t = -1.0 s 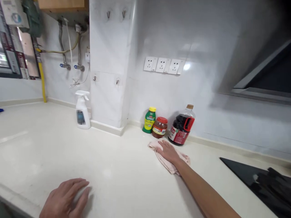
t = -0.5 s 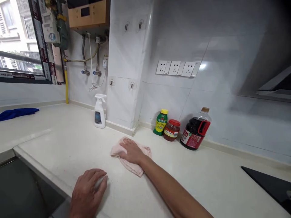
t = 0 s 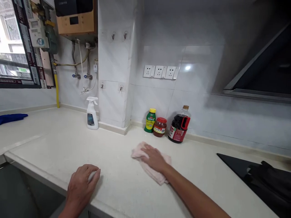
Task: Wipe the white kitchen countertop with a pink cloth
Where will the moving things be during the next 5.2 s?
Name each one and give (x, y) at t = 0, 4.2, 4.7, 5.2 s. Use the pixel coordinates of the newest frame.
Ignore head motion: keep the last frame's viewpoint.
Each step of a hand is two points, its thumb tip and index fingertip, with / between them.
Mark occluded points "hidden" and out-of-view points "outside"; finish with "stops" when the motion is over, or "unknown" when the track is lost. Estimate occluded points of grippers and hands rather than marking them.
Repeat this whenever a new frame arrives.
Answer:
pink cloth: (151, 162) outside outside outside
right hand: (142, 159)/(142, 151) outside outside outside

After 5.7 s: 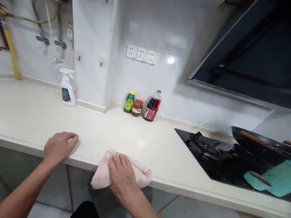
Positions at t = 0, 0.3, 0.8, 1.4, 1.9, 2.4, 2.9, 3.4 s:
pink cloth: (119, 171) (133, 164) (161, 164) (131, 154) (126, 159) (154, 162) (142, 158) (137, 158)
right hand: (111, 180)/(107, 163) (136, 154)/(138, 143) (179, 151)/(179, 146) (124, 154)/(126, 140) (125, 151)/(122, 146) (173, 150)/(171, 151) (133, 160)/(134, 150) (136, 163)/(132, 155)

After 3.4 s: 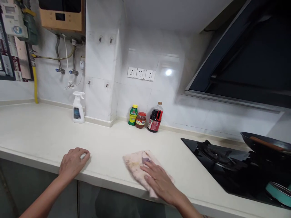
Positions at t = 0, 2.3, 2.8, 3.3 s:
pink cloth: (145, 171) (156, 158) (169, 172) (108, 148)
left hand: (88, 154)/(89, 155) (170, 165)/(164, 153) (184, 184)/(178, 167) (118, 148)/(115, 142)

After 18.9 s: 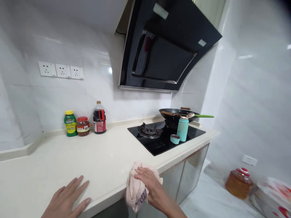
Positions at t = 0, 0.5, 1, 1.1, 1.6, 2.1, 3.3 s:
pink cloth: (140, 185) (167, 162) (161, 148) (160, 151) (148, 155) (147, 165) (85, 155)
right hand: (146, 192)/(135, 177) (173, 165)/(167, 157) (161, 143)/(164, 134) (159, 147)/(159, 140) (136, 155)/(136, 148) (147, 174)/(144, 159) (72, 162)/(76, 153)

